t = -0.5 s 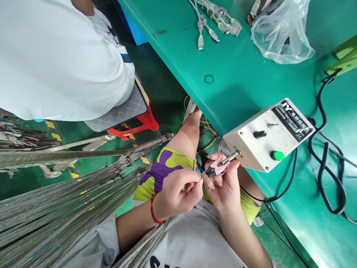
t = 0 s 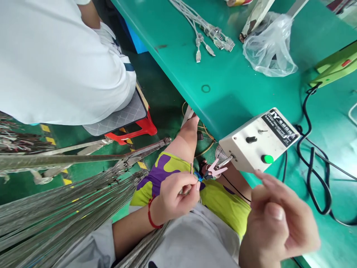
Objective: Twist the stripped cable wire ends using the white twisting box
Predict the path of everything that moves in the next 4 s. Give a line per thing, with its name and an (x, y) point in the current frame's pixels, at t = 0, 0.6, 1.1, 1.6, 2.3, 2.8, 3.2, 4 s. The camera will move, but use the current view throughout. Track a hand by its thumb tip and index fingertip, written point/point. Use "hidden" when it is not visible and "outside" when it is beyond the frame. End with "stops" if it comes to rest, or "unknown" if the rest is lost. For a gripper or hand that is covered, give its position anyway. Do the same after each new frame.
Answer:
silver cable with stripped wire ends: (195, 182) (191, 190) (194, 193) (194, 180) (182, 183) (153, 156) hidden hidden
bundle of silver cables: (142, 249) (142, 249) (142, 249) (142, 249) (142, 249) (157, 234) (163, 228) hidden
left hand: (195, 182)/(197, 188) (194, 194)/(194, 195) (194, 194)/(197, 198) (194, 179)/(190, 181) (163, 146)/(160, 141) unknown
right hand: (251, 198)/(244, 182) (236, 201)/(233, 196) (195, 195)/(192, 196) (180, 202)/(179, 207) (184, 177)/(175, 173) (156, 171)/(151, 153) (198, 195)/(188, 184) (190, 187)/(188, 186)

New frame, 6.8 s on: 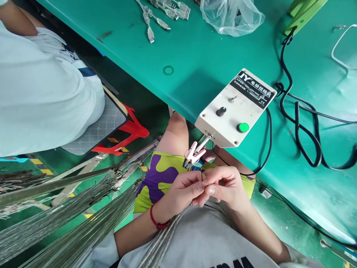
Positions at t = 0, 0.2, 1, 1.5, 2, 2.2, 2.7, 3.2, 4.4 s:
silver cable with stripped wire ends: (202, 181) (204, 181) (203, 182) (204, 184) (205, 185) (204, 185) (205, 186) (205, 187) (207, 190)
left hand: (206, 183)/(200, 193) (210, 184)/(202, 193) (205, 184)/(197, 191) (206, 187)/(199, 193) (206, 188)/(200, 195) (206, 188)/(201, 195) (207, 188)/(202, 194) (207, 188)/(203, 193) (204, 190)/(208, 196)
right hand: (206, 188)/(202, 187) (207, 187)/(203, 188) (206, 187)/(201, 184) (209, 189)/(207, 188) (210, 189)/(213, 187) (212, 188)/(217, 188) (206, 192)/(205, 184) (208, 195)/(213, 190) (211, 180)/(211, 182)

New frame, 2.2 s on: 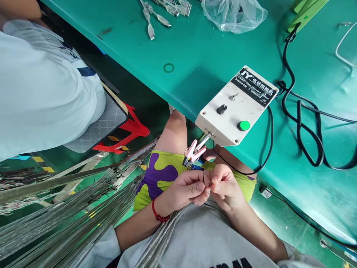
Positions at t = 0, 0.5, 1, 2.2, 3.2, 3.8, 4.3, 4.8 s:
silver cable with stripped wire ends: (204, 183) (204, 184) (205, 186) (206, 188) (193, 191) (183, 188) (176, 184) (169, 180)
left hand: (206, 186)/(200, 193) (207, 187)/(201, 193) (206, 186)/(203, 191) (203, 188)/(207, 195) (192, 192)/(194, 196) (186, 189)/(183, 189) unknown
right hand: (212, 187)/(216, 187) (206, 191)/(205, 183) (207, 193)/(213, 189) (211, 178)/(211, 181) (201, 178)/(199, 181) (183, 185)/(184, 184) unknown

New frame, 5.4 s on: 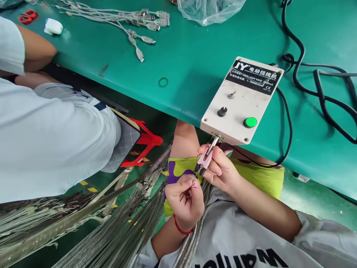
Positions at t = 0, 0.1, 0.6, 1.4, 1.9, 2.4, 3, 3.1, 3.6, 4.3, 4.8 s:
silver cable with stripped wire ends: (192, 186) (192, 185) (196, 184) (196, 201) (201, 202) (201, 200) (201, 199) (202, 199) (195, 195) (195, 193) (196, 189)
left hand: (194, 182)/(192, 184) (194, 181)/(192, 183) (195, 182)/(193, 183) (195, 202)/(192, 203) (204, 200)/(204, 198) (206, 206)/(204, 197) (209, 204)/(210, 200) (208, 203)/(210, 199) (199, 193)/(199, 190) (200, 194)/(199, 190) (199, 189)/(191, 190)
right hand: (214, 145)/(199, 158) (214, 144)/(199, 158) (209, 164)/(205, 178) (220, 183)/(215, 183) (199, 188)/(201, 192) (198, 184)/(200, 189) (195, 184)/(199, 187) (193, 186)/(199, 187) (196, 192)/(199, 192) (200, 190)/(201, 191) (217, 145)/(194, 144)

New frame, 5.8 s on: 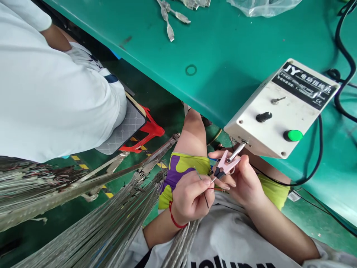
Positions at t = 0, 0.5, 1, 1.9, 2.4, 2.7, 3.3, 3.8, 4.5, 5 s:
silver cable with stripped wire ends: (208, 185) (207, 186) (201, 191) (213, 201) (217, 205) (214, 203) (206, 196) (205, 194) (207, 198) (203, 199)
left hand: (210, 187)/(214, 182) (206, 185)/(210, 182) (201, 193)/(202, 188) (215, 204)/(219, 201) (224, 215)/(226, 212) (220, 213)/(224, 213) (200, 198)/(203, 191) (208, 195)/(208, 190) (212, 200)/(213, 193) (208, 196)/(210, 195)

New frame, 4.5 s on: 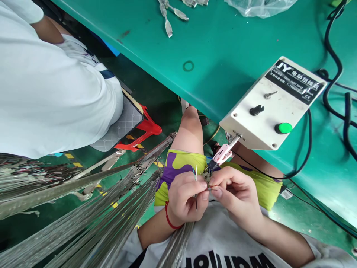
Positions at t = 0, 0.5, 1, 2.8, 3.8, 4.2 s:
silver cable with stripped wire ends: (202, 190) (197, 190) (198, 182) (201, 178) (209, 201) (209, 197)
left hand: (207, 192)/(208, 185) (203, 187)/(205, 187) (202, 178)/(204, 177) (205, 176)/(207, 177) (212, 198)/(214, 198) (213, 194)/(214, 195)
right hand: (209, 186)/(210, 187) (233, 168)/(220, 181) (234, 150)/(212, 150) unknown

